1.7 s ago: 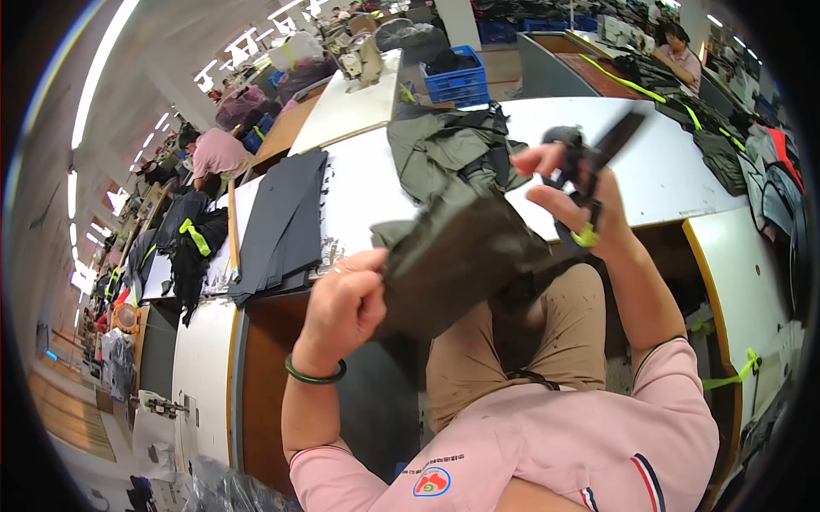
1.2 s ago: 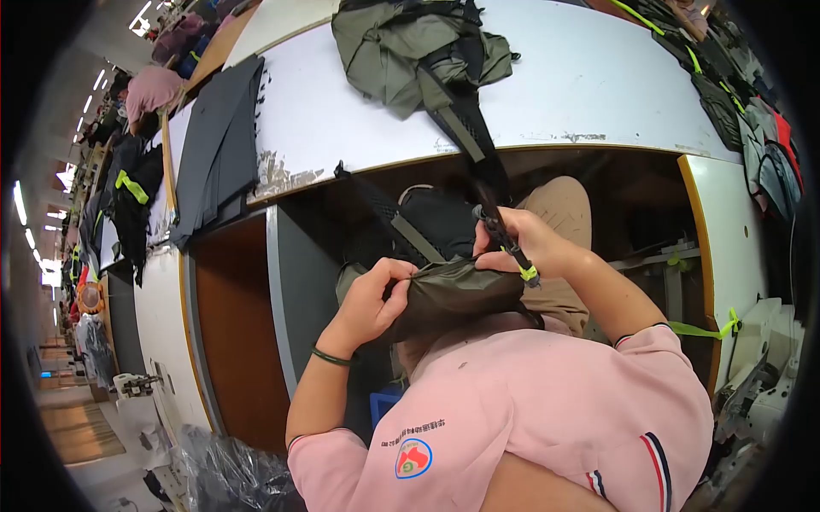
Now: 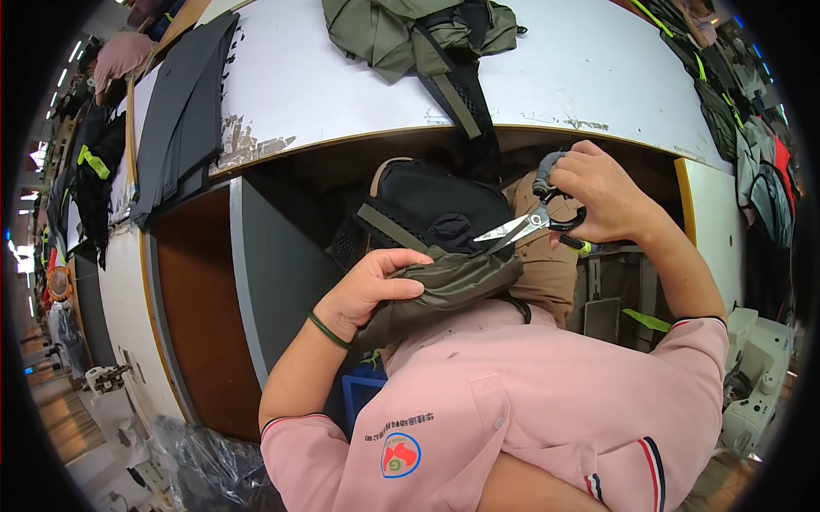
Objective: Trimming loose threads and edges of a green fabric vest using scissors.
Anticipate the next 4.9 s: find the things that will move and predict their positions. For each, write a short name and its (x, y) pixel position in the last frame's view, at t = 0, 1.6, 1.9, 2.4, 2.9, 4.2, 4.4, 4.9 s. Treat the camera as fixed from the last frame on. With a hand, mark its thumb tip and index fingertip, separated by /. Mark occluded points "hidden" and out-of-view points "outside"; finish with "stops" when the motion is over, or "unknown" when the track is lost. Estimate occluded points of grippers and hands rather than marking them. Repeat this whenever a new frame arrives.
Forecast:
large black scissors: (536, 220) (517, 226) (510, 243) (507, 249) (510, 251) (524, 254) (536, 250) (542, 246)
left hand: (420, 291)/(435, 266) (447, 289)/(456, 266) (460, 294)/(469, 268) (461, 300)/(470, 275) (462, 299)/(469, 278) (415, 301)/(425, 309) stops
right hand: (554, 233)/(568, 194) (542, 238)/(553, 202) (542, 253)/(548, 224) (539, 253)/(548, 228) (537, 271)/(548, 232) (514, 276)/(529, 253) (547, 262)/(570, 231) (567, 256)/(583, 227)

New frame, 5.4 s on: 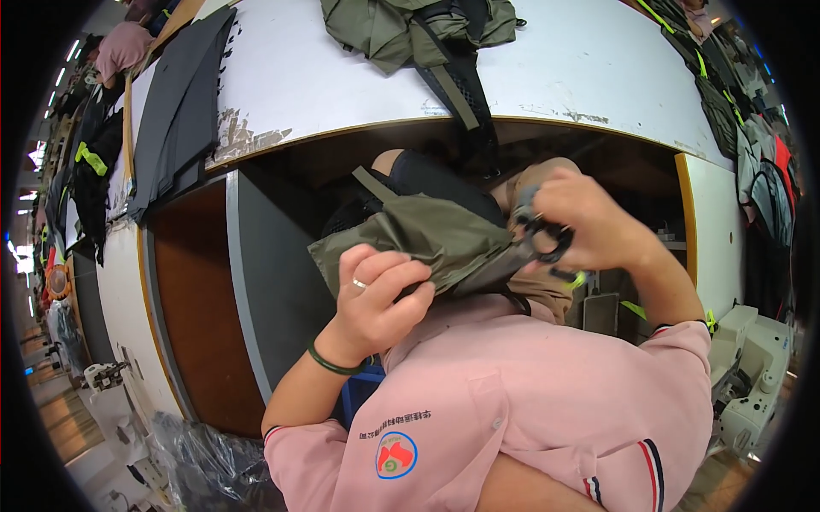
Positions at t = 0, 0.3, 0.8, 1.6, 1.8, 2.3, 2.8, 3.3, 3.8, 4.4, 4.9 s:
large black scissors: (528, 243) (500, 231) (529, 223) (489, 254) (492, 233) (488, 232) (488, 235) (468, 232) (489, 204) (500, 221) (493, 215)
green fabric vest: (429, 238) (418, 233) (403, 244) (384, 254) (406, 249) (425, 237) (425, 238) (418, 245) (423, 237) stops
left hand: (422, 288)/(426, 291) (414, 295)/(404, 286) (363, 305)/(365, 311) (378, 311)/(381, 315) (385, 304)/(384, 297) (394, 295)/(414, 280) (396, 299)/(417, 285) (411, 286)/(428, 266) (393, 303)/(406, 268) (388, 315)/(402, 282) (396, 305)/(390, 269)
right hand: (533, 261)/(551, 232) (503, 240)/(515, 225) (526, 235)/(535, 221) (517, 241)/(525, 219) (515, 239)/(529, 212) (518, 237)/(525, 200) (518, 246)/(530, 209) (463, 278)/(462, 234) (490, 251)/(498, 201) (526, 251)/(541, 204) (517, 245)/(534, 201)

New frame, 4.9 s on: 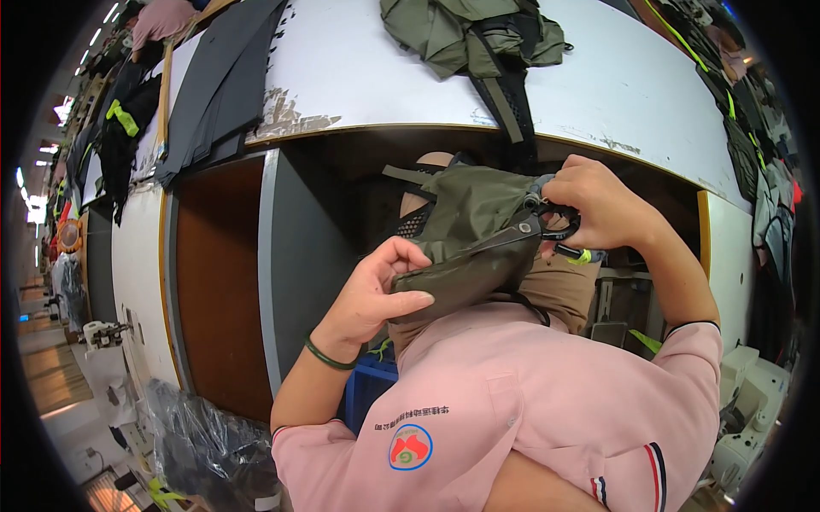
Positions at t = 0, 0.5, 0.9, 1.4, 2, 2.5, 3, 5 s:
large black scissors: (530, 227) (509, 239) (513, 243) (538, 189) (443, 265) (509, 175) (528, 59) hidden
green fabric vest: (468, 234) (460, 226) (461, 229) (435, 223) (418, 222) (434, 223) (353, 341) hidden
green fabric vest: (470, 36) (470, 36) (470, 36) (470, 36) (470, 36) (470, 36) (474, 18) (629, 150)
left hand: (431, 300)/(429, 265) (458, 300)/(450, 274) (460, 304)/(451, 280) (414, 283)/(419, 284) (424, 290)/(426, 289) (431, 283)/(421, 279) (354, 432)/(353, 426) (531, 129)/(529, 21)
right hand: (549, 258)/(570, 218) (540, 257)/(551, 211) (545, 261)/(563, 225) (521, 227)/(538, 202) (464, 272)/(462, 249) (481, 236)/(503, 217) (510, 75)/(529, 70) (703, 34)/(694, 31)

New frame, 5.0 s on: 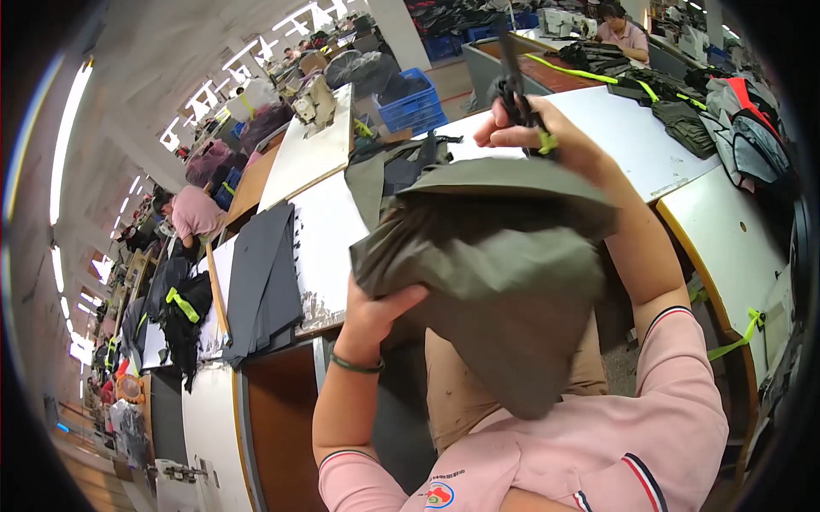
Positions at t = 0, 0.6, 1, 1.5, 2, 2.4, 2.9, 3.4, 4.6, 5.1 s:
large black scissors: (515, 97) (451, 311) (536, 276) (565, 272) (503, 351) (523, 312) (503, 325) (538, 304) (522, 335) (518, 340)
green fabric vest: (493, 269) (447, 380) (432, 358) (418, 354) (417, 373) (433, 380) (438, 370) (446, 363) (448, 365) (433, 373)
left hand: (425, 295)/(408, 233) (394, 413)/(410, 387) (377, 412)/(389, 390) (368, 417)/(358, 417) (399, 390)/(397, 380) (442, 366)/(442, 374) (467, 384)/(458, 376) (460, 389)/(465, 376) (480, 390)/(479, 377) (487, 397)/(476, 387)
right hand: (513, 131)/(514, 129) (446, 340)/(451, 326) (493, 330)/(504, 305) (508, 309)/(529, 287) (480, 374)/(489, 358) (505, 342)/(512, 324) (487, 354)/(495, 335) (539, 341)/(551, 305) (530, 365)/(538, 336) (523, 365)/(534, 340)

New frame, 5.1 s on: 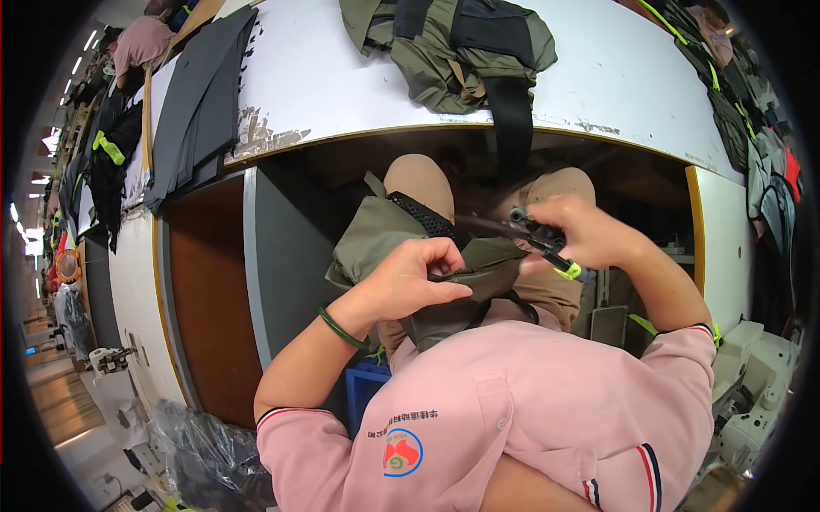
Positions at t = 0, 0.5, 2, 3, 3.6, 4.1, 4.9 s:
large black scissors: (528, 233) (527, 251) (535, 263) (534, 260) (518, 266) (523, 267) (515, 234)
green fabric vest: (425, 266) (425, 262) (431, 251) (433, 252) (430, 252) (427, 253) (440, 278)
left hand: (468, 296)/(455, 278) (474, 292)/(461, 280) (437, 294)/(432, 302) (442, 290)/(439, 298) (434, 274)/(427, 287) (438, 283)/(433, 295) (462, 290)/(462, 267)
right hand: (527, 270)/(546, 241) (554, 272)/(571, 234) (557, 261)/(576, 239) (558, 251)/(575, 234) (531, 273)/(553, 255) (528, 286)/(560, 259) (519, 258)/(543, 229)

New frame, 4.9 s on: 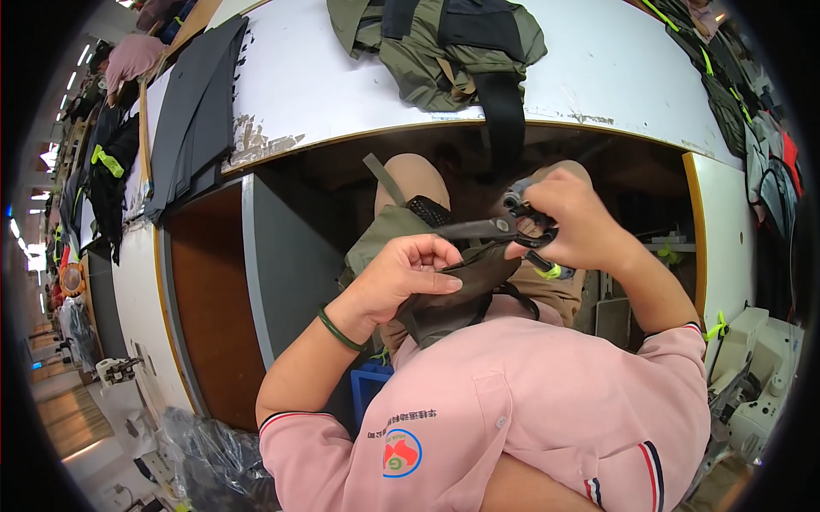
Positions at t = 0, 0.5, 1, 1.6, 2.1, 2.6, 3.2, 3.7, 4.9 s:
large black scissors: (510, 228) (514, 254) (551, 179) (534, 240) (541, 248) (538, 253) (513, 258) (510, 258) (518, 181)
green fabric vest: (436, 275) (436, 273) (437, 273) (444, 263) (448, 267) (448, 254) (441, 259) (439, 261) (441, 268)
left hand: (458, 286)/(457, 263) (460, 271)/(465, 248) (463, 275)/(467, 249) (402, 299)/(399, 284) (424, 300)/(424, 288) (424, 281)/(428, 277) (413, 287)/(419, 290) (412, 287)/(418, 291) (409, 281)/(401, 239)
right hand: (515, 252)/(537, 222) (516, 256)/(510, 239) (504, 212)/(521, 186) (535, 259)/(523, 239) (549, 267)/(535, 249) (540, 261)/(540, 245) (532, 262)/(547, 238) (532, 264)/(547, 243) (484, 233)/(489, 209)

